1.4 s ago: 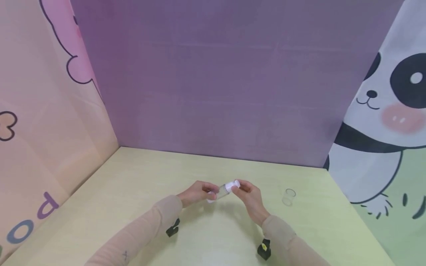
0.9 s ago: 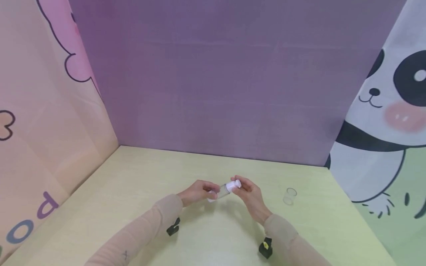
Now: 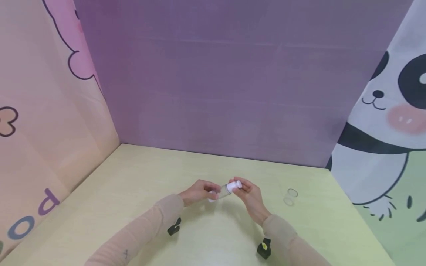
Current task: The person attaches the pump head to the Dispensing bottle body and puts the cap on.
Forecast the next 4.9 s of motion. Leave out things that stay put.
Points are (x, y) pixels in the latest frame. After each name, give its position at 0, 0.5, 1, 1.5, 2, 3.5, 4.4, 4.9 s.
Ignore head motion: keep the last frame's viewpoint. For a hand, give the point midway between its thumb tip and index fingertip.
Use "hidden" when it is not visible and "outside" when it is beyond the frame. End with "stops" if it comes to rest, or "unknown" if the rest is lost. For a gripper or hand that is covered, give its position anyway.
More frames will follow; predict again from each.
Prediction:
white pump head: (234, 185) (234, 184) (234, 185) (231, 184) (231, 183) (226, 182) stops
clear plastic cap: (291, 197) (291, 197) (291, 197) (291, 197) (291, 197) (290, 197) (291, 189) (290, 175)
right hand: (234, 184) (234, 183) (235, 183) (231, 182) (235, 182) (291, 194) (291, 185) (289, 173)

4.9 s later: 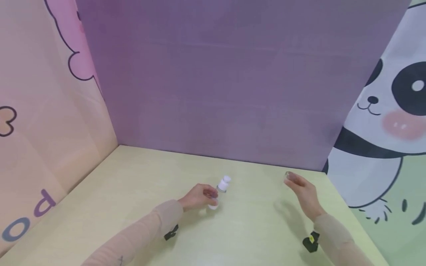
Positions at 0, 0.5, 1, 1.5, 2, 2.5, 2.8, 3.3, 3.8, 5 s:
clear dispensing bottle body: (217, 197) (223, 196) (225, 196) (226, 198) (227, 197) (228, 196) (229, 195) (230, 194) (237, 185) (238, 191)
white pump head: (224, 183) (229, 182) (230, 181) (231, 183) (232, 182) (233, 180) (233, 180) (234, 178) (241, 170) (240, 178)
clear plastic cap: (288, 178) (269, 168) (248, 166) (238, 167) (237, 168) (236, 170) (236, 170) (235, 175) (242, 168) (242, 176)
left hand: (219, 198) (224, 197) (228, 196) (228, 197) (229, 196) (231, 195) (231, 194) (233, 192) (239, 184) (240, 191)
right hand: (287, 175) (269, 164) (249, 161) (238, 163) (236, 166) (235, 169) (234, 169) (233, 171) (241, 166) (241, 175)

